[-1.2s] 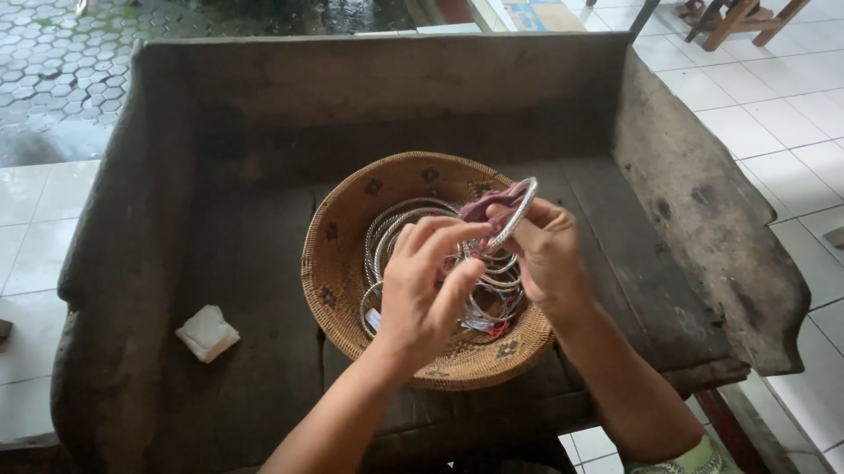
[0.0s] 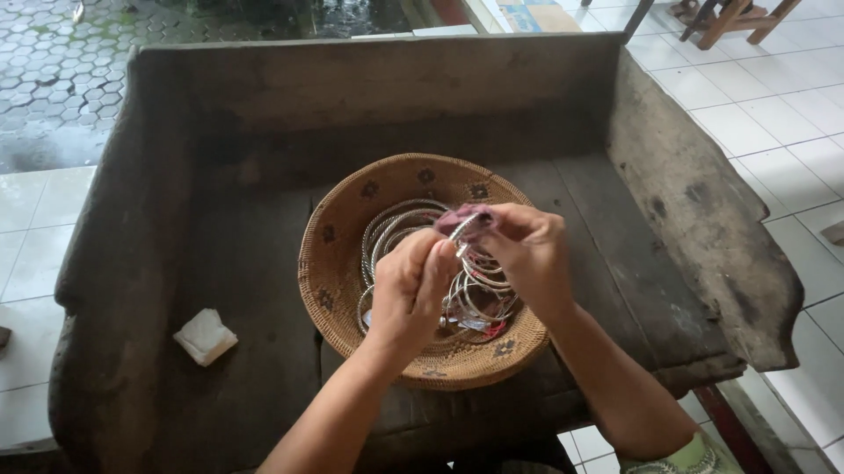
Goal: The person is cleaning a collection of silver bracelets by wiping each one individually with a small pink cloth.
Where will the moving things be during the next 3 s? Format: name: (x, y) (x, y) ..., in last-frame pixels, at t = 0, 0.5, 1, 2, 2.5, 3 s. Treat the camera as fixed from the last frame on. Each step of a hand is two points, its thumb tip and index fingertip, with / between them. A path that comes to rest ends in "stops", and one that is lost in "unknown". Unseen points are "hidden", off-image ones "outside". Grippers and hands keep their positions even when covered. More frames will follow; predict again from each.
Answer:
small pink cloth: (466, 220) (455, 229) (477, 212) (485, 227) (483, 246) (494, 237)
left hand: (443, 242)/(455, 275) (455, 247)/(461, 285) (459, 246)/(479, 264) (432, 232)/(456, 256) (424, 233)/(443, 260) (435, 241)/(444, 270)
right hand: (458, 225)/(457, 221) (453, 239)/(455, 223) (472, 219)/(473, 221) (484, 223)/(492, 247) (480, 245)/(489, 258) (494, 240)/(485, 259)

